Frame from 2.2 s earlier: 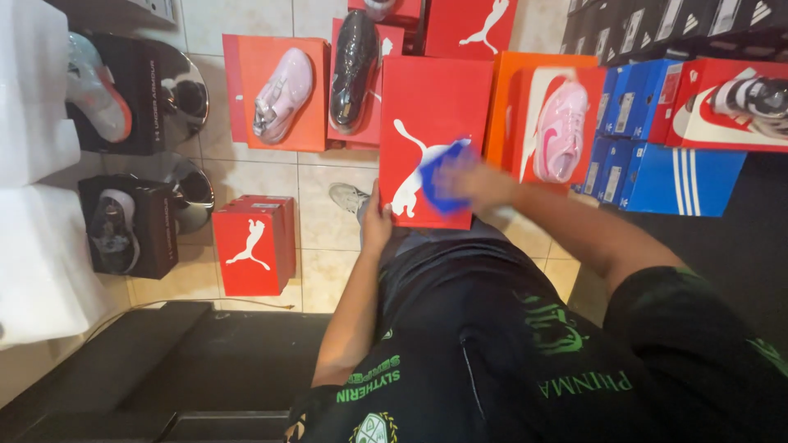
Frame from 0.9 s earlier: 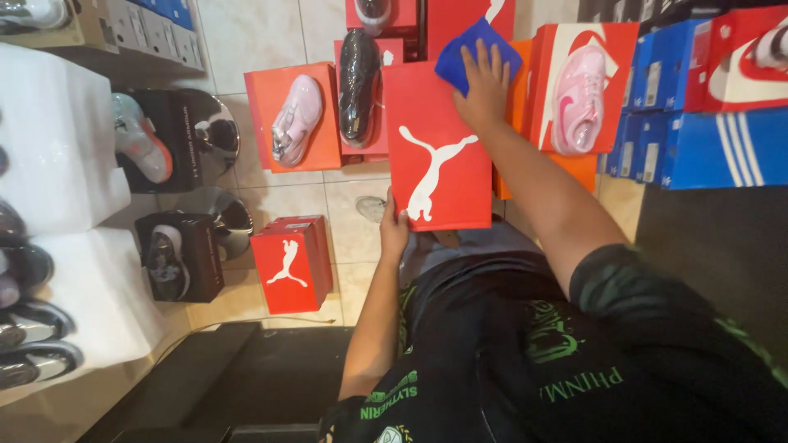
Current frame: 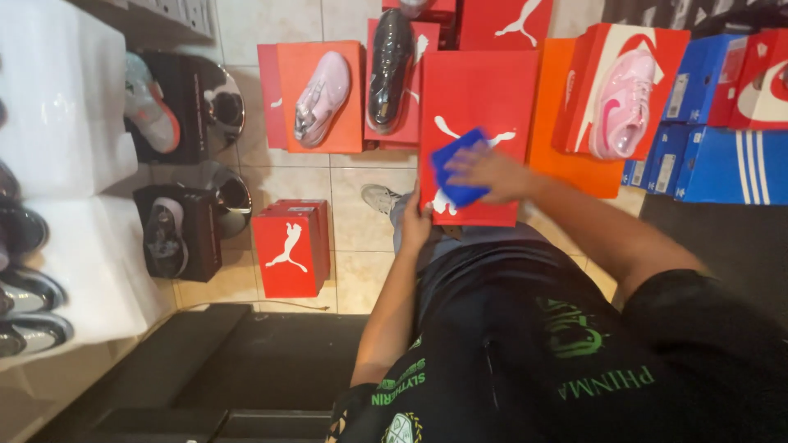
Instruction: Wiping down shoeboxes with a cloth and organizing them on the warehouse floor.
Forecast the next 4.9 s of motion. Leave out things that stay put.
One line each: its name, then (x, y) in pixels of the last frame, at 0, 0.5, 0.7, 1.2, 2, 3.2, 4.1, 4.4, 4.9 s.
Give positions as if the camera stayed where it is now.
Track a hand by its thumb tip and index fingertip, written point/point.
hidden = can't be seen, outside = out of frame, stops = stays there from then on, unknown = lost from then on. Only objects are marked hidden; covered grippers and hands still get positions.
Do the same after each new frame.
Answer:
blue cloth: (462, 167) (436, 163) (482, 66) (483, 130) (515, 59) (481, 189) (449, 102) (433, 100) (426, 122)
red Puma shoebox: (475, 138) (479, 134) (475, 139) (478, 138) (476, 144) (475, 134) (479, 118) (483, 121) (483, 123)
left hand: (430, 202)/(418, 178) (429, 203)/(424, 185) (433, 201)/(422, 178) (432, 206)/(420, 179) (435, 202)/(421, 175) (430, 199)/(417, 174) (445, 154)/(463, 115) (447, 125)/(433, 94) (432, 125)/(426, 120)
right hand: (474, 197)/(448, 173) (451, 189)/(424, 166) (470, 117)/(456, 75) (480, 167)/(463, 134) (494, 98)/(498, 53) (481, 222)/(463, 192) (491, 107)/(482, 97) (475, 103)/(489, 75) (474, 108)/(489, 80)

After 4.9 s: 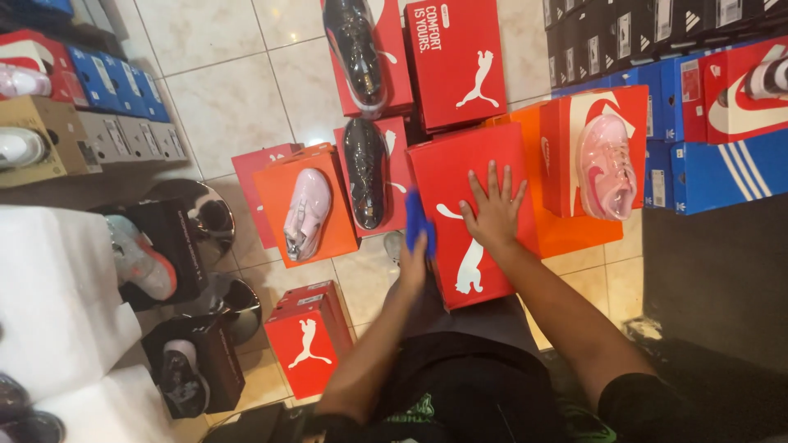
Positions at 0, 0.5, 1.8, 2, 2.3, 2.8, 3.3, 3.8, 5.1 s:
blue cloth: (419, 224) (400, 156) (409, 161) (432, 237) (412, 181) (427, 227) (432, 261) (417, 194) (416, 185)
left hand: (425, 230)/(417, 219) (384, 160)/(398, 153) (410, 154)/(408, 145) (430, 219)/(419, 209) (418, 170)/(408, 157) (424, 212)/(417, 198) (434, 244)/(425, 227) (408, 184)/(408, 163) (421, 180)/(406, 158)

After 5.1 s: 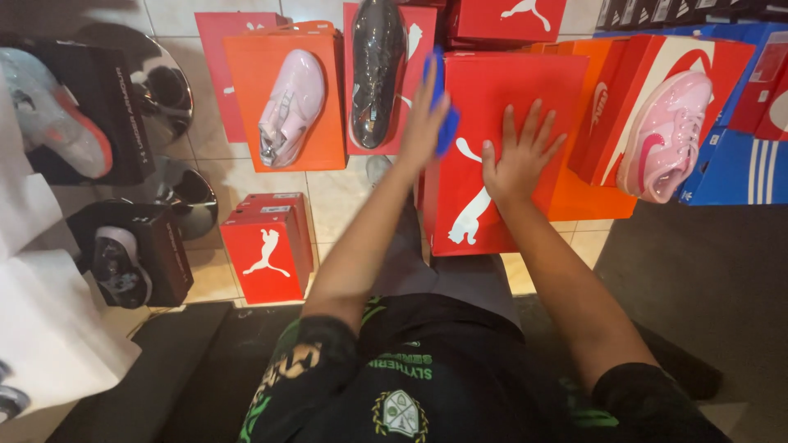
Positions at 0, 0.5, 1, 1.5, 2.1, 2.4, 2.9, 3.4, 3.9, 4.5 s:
blue cloth: (441, 105) (431, 107) (429, 172) (424, 244) (461, 195) (448, 178) (458, 117) (464, 93) (502, 96) (437, 153)
red Puma shoebox: (504, 153) (507, 154) (503, 157) (494, 159) (474, 173) (470, 186) (475, 177) (485, 177) (482, 174) (478, 170)
left hand: (449, 99)/(436, 64) (438, 95)/(429, 73) (423, 146)/(425, 136) (410, 213)/(416, 207) (478, 200)/(479, 176) (423, 217)/(405, 199) (422, 209)/(402, 185) (422, 208)/(408, 184) (420, 208)/(407, 183) (415, 207)/(410, 184)
right hand: (488, 140)/(511, 103) (489, 142)/(509, 105) (486, 143)/(506, 108) (483, 145)/(507, 111) (498, 158)/(519, 124) (447, 235)/(432, 213) (424, 156)/(423, 111) (426, 129)/(428, 84) (451, 123)/(465, 79) (408, 189)/(408, 148)

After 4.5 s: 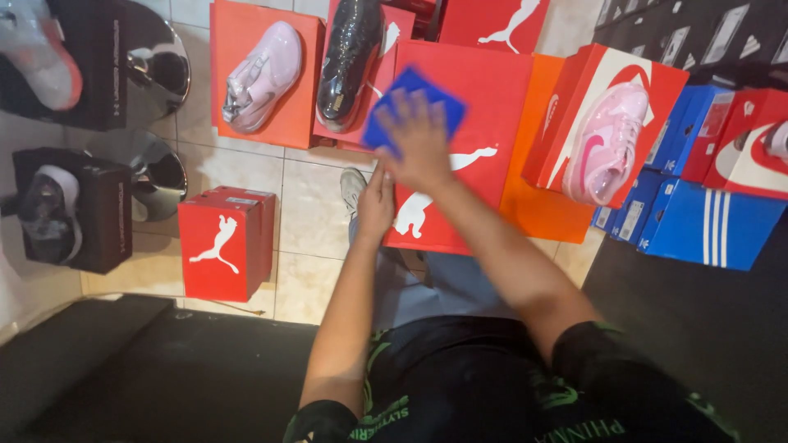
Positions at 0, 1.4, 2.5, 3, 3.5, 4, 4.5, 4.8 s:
blue cloth: (414, 114) (461, 173) (492, 132) (514, 144) (536, 79) (540, 74) (530, 76) (520, 121)
red Puma shoebox: (452, 148) (455, 161) (454, 147) (451, 144) (459, 133) (466, 129) stops
left hand: (389, 176)/(387, 156) (394, 180)/(388, 159) (398, 170)/(385, 149) (401, 154)/(390, 143) (434, 97)/(409, 84) (440, 95)/(414, 84) stops
right hand: (383, 147)/(387, 106) (430, 213)/(422, 178) (454, 156)/(471, 117) (516, 142)/(541, 123) (555, 78)/(543, 74) (561, 69)/(530, 80) (556, 58)/(530, 73) (545, 98)/(521, 105)

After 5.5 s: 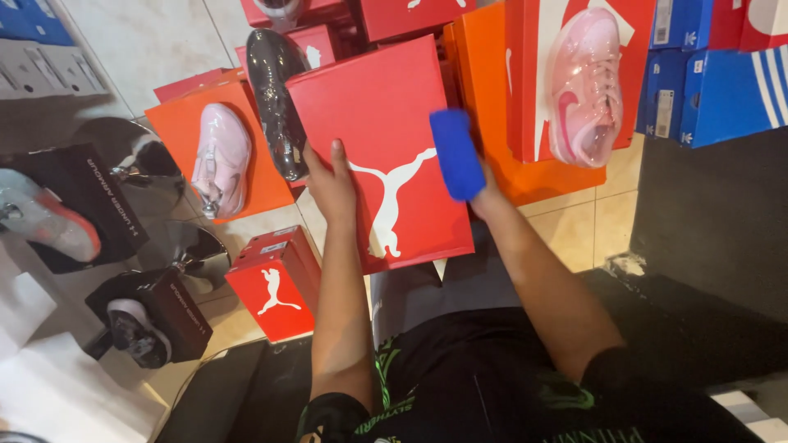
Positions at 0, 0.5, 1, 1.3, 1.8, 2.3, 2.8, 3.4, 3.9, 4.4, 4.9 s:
blue cloth: (457, 154) (442, 108) (442, 98) (460, 231) (469, 271) (430, 264) (454, 272) (490, 278) (381, 328) (415, 139) (346, 67)
red Puma shoebox: (384, 154) (388, 155) (391, 149) (382, 149) (397, 159) (411, 163) (408, 160) (407, 164) (403, 174) (391, 168) (398, 173)
left hand: (339, 138)/(313, 131) (342, 139)/(315, 134) (341, 144)/(319, 141) (340, 139)/(313, 132) (351, 149)/(321, 138) (390, 155)/(328, 133) (386, 152)/(321, 134) (383, 155)/(320, 138) (381, 160)/(315, 142) (375, 162)/(318, 138) (371, 161)/(317, 138)
right hand: (466, 122)/(455, 123) (458, 94)/(448, 99) (462, 91)/(445, 92) (482, 221)/(472, 213) (471, 248)/(489, 216) (444, 246)/(450, 245) (489, 250)/(477, 251) (522, 253)/(512, 256) (397, 299)/(386, 305) (390, 185)/(384, 146) (321, 58)/(335, 55)

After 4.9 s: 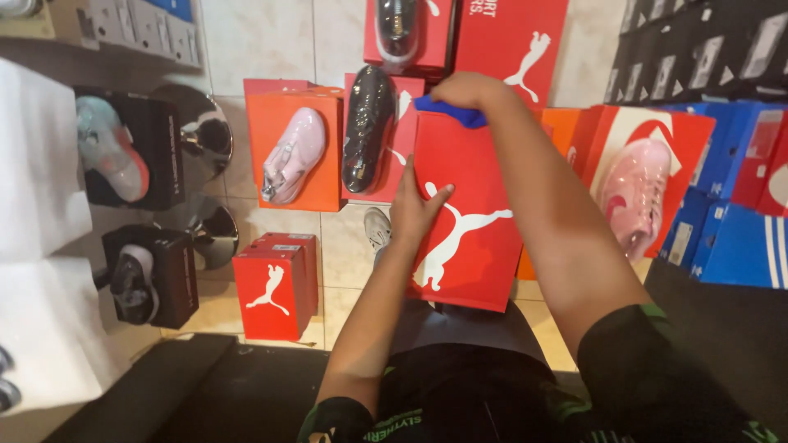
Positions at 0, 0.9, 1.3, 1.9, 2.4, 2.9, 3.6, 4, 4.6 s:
blue cloth: (449, 112) (502, 114) (435, 105) (426, 105) (422, 106) (467, 110) (481, 277) (513, 266) (487, 346)
red Puma shoebox: (468, 207) (470, 207) (469, 204) (469, 203) (472, 202) (472, 204) (470, 213) (474, 212) (484, 262)
left hand: (450, 190)/(409, 157) (447, 184)/(408, 154) (450, 183)/(411, 153) (449, 186)/(408, 153) (451, 186)/(409, 153) (451, 187)/(411, 154) (458, 195)/(417, 161) (436, 202)/(414, 175) (408, 217)/(409, 193)
right hand: (436, 99)/(442, 100) (470, 117)/(489, 119) (426, 100)/(432, 110) (417, 101)/(425, 105) (420, 103)/(430, 108) (463, 107)/(473, 109) (476, 297)/(485, 266) (524, 252)/(529, 233) (499, 343)/(483, 282)

